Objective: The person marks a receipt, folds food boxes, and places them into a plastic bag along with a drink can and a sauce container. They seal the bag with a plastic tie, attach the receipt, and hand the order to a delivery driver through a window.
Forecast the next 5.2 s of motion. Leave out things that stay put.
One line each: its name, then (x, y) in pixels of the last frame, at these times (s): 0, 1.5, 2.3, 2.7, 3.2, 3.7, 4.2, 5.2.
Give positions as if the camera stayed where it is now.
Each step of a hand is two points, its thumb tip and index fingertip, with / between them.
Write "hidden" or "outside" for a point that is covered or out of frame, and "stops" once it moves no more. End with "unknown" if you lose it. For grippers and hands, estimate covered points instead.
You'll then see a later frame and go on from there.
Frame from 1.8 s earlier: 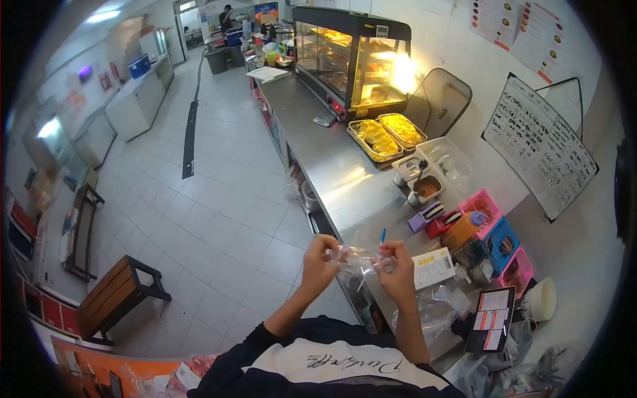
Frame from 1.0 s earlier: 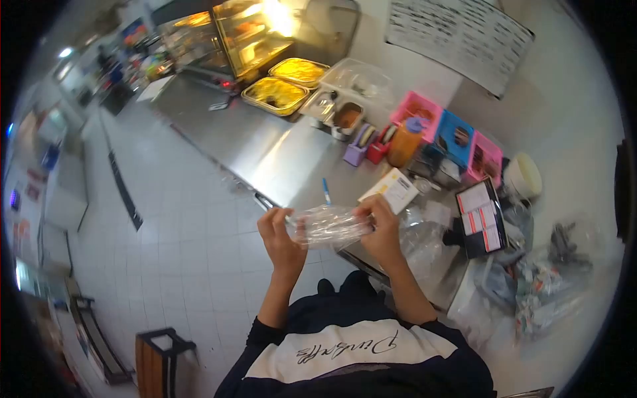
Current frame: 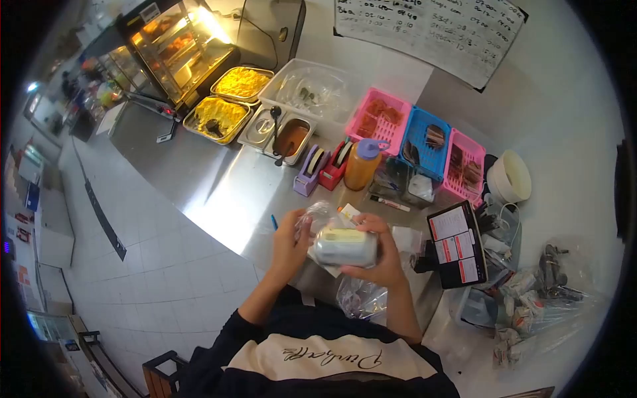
small clear plastic bag: (317, 219) (223, 203) (216, 207) (203, 209) (205, 209) (233, 220) (231, 226) (242, 225)
silver drink can: (345, 248) (234, 204) (229, 209) (221, 213) (224, 218) (236, 223) (247, 227) (247, 227)
left hand: (308, 221)/(306, 211) (210, 193)/(213, 203) (201, 187)/(209, 193) (193, 195)/(192, 200) (194, 206)/(196, 199) (224, 207)/(228, 186) (232, 205)/(235, 190) (231, 208)/(230, 210)
right hand: (344, 270)/(362, 228) (230, 203)/(232, 193) (224, 215)/(230, 211) (220, 216)/(224, 212) (208, 223)/(211, 216) (241, 206)/(244, 198) (236, 212)/(234, 211) (245, 249)/(250, 245)

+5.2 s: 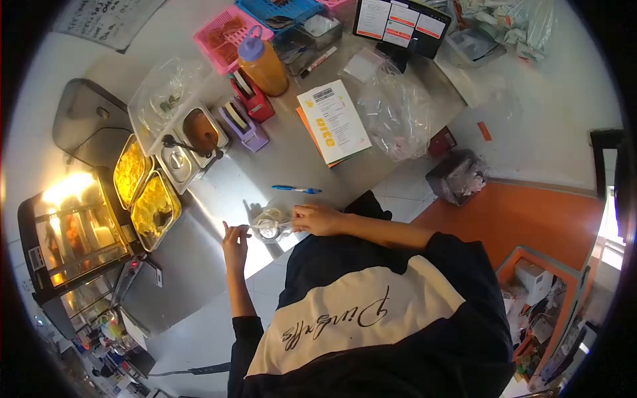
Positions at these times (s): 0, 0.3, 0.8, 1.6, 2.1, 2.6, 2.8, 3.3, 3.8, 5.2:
large clear plastic bag: (396, 112) (396, 112) (407, 112) (403, 94) (402, 84) (405, 83) (397, 92) (396, 82) (393, 83) (410, 91)
crumpled white plastic bag: hidden hidden hidden (315, 28) (315, 15) outside outside (321, 14) (316, 21) (314, 24)
left hand: (246, 230)/(248, 231) (256, 189)/(242, 176) (414, 132)/(390, 114) (397, 136)/(377, 134) (395, 113)/(372, 118) (372, 110)/(377, 112) (365, 107)/(372, 106) (366, 112)/(374, 113) (373, 111)/(381, 120) (376, 109)/(382, 115)
right hand: (296, 232)/(294, 226) (392, 106)/(397, 97) (407, 124)/(405, 98) (316, 22)/(309, 18) (315, 5)/outside (367, 14)/(359, 7) (414, 115)/(396, 110) (330, 5)/(324, 7) (324, 12)/(319, 14) (415, 88)/(410, 86)

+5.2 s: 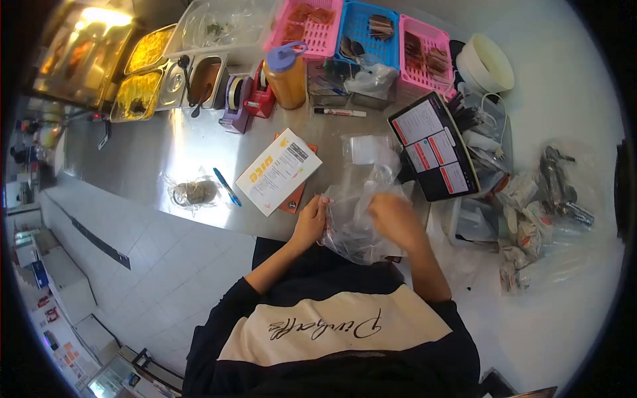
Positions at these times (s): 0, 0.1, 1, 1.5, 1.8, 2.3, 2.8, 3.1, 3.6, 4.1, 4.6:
stack of food boxes with receipt: (279, 171) (279, 171) (279, 171) (282, 172) (287, 169) (322, 185) (343, 234) (369, 229) (324, 219) (328, 197) (288, 188)
large clear plastic bag: (360, 217) (364, 218) (359, 236) (327, 254) (327, 254) (327, 247) (292, 234) (291, 230) (229, 231) (240, 235) (220, 206)
left hand: (326, 199)/(330, 206) (328, 200)/(330, 207) (332, 212)/(327, 207) (255, 170)/(241, 153) (272, 173)/(278, 173) (291, 227)/(286, 218) (307, 186)/(317, 187) (280, 173)/(282, 163) (207, 219)/(200, 205) (208, 202)/(198, 186) (191, 193)/(192, 177)
right hand: (375, 215)/(374, 209) (385, 178)/(388, 175) (375, 227)/(378, 220) (309, 174)/(309, 170) (313, 158)/(302, 164) (367, 168)/(338, 160) (367, 219)/(350, 217) (408, 213)/(383, 200) (351, 205)/(333, 201) (345, 179)/(333, 177) (242, 219)/(244, 215)

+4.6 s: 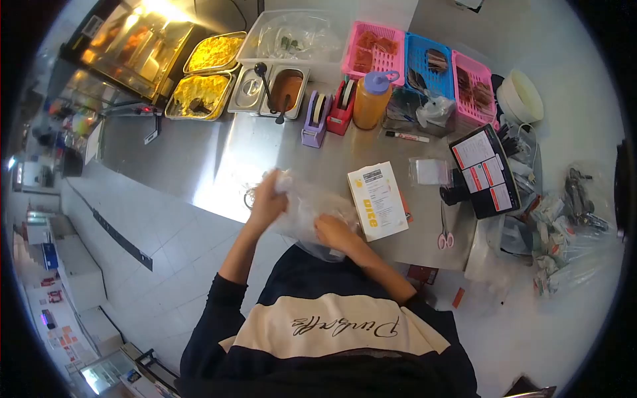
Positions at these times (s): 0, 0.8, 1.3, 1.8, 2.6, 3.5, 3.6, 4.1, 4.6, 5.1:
stack of food boxes with receipt: (378, 201) (378, 201) (378, 201) (380, 201) (378, 236) (389, 205) (381, 209) (381, 205) (385, 205) (367, 203)
large clear plastic bag: (311, 211) (310, 201) (331, 229) (364, 255) (347, 209) (393, 162) (392, 164) (365, 177) (358, 205) (365, 201)
left hand: (283, 195)/(286, 179) (278, 162)/(279, 153) (325, 197)/(329, 182) (372, 200)/(375, 197) (365, 182)/(376, 181) (342, 173)/(348, 160) (342, 178)/(349, 165) (340, 216)/(339, 196) (366, 237)/(370, 203) (380, 272)/(394, 264)
right hand: (319, 227)/(320, 224) (333, 228)/(336, 229) (356, 188)/(357, 183) (398, 192)/(396, 188) (403, 230)/(389, 228) (421, 217)/(408, 198) (418, 220)/(403, 201) (406, 224)/(397, 204) (399, 225)/(390, 202) (386, 226)/(381, 211)

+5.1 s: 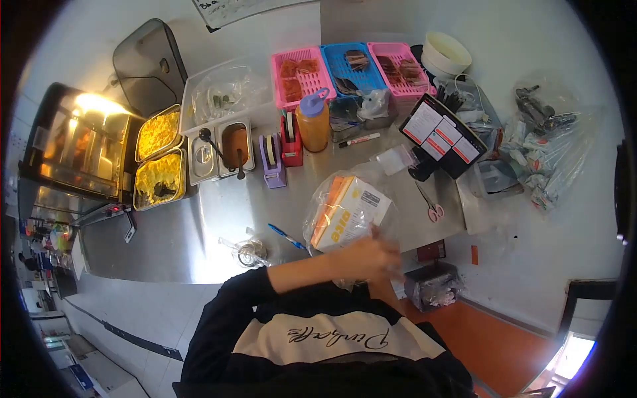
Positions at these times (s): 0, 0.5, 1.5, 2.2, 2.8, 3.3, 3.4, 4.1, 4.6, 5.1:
small clear plastic bag: (250, 252) (250, 252) (250, 252) (250, 252) (250, 252) (250, 252) (250, 252) (250, 252) (242, 255) (228, 261)
stack of food boxes with receipt: (348, 214) (366, 222) (339, 227) (339, 227) (339, 227) (362, 199) (379, 184) (182, 286) (205, 262) (216, 256)
large clear plastic bag: (346, 214) (359, 219) (353, 220) (352, 223) (344, 215) (329, 198) (332, 189) (169, 272) (194, 258) (191, 262)
left hand: (388, 267)/(397, 254) (324, 215)/(320, 209) (354, 179)/(359, 168) (360, 230)/(361, 179) (321, 243)/(327, 197) (340, 180)/(347, 160) (310, 169)/(337, 155) (161, 275)/(153, 265) (186, 249)/(197, 260) (190, 262)/(196, 262)
right hand: (375, 226)/(364, 216) (393, 230)/(381, 219) (356, 282)/(363, 279) (365, 231)/(374, 214) (331, 224)/(329, 210) (389, 218)/(418, 196) (386, 208)/(407, 188) (263, 247)/(272, 248) (259, 254)/(263, 251) (228, 253)/(223, 246)

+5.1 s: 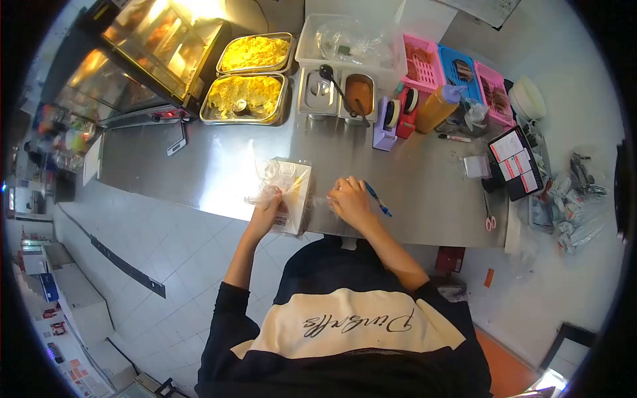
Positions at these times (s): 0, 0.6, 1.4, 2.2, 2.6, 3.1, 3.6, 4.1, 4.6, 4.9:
small clear plastic bag: (326, 204) (349, 189) (348, 187) (336, 177) (344, 178) (338, 181) (337, 180) (336, 177) stops
silver drink can: (347, 198) (350, 193) (337, 182) stops
large clear plastic bag: (279, 194) (287, 194) (309, 188) (303, 183) (307, 184) (298, 186) (295, 184) (300, 190) (310, 192) (309, 186)
thin white plastic tie: hidden hidden hidden hidden (456, 99) (412, 136) (347, 175) (318, 194) (324, 203) (322, 199)
left hand: (279, 193)/(283, 196) (289, 201)/(283, 179) (306, 198)/(304, 189) (290, 190)/(293, 194) (302, 184)/(306, 183) (304, 186)/(312, 185) (304, 185)/(314, 185) (310, 193)/(303, 181) (306, 197)/(311, 181) (304, 196)/(305, 180)
right hand: (333, 195)/(329, 187) (351, 176)/(349, 168) (347, 219)/(332, 195) (438, 113)/(437, 111) (457, 105)/(458, 103) (421, 137)/(423, 131) (360, 173)/(363, 172) (317, 196)/(318, 193) stops

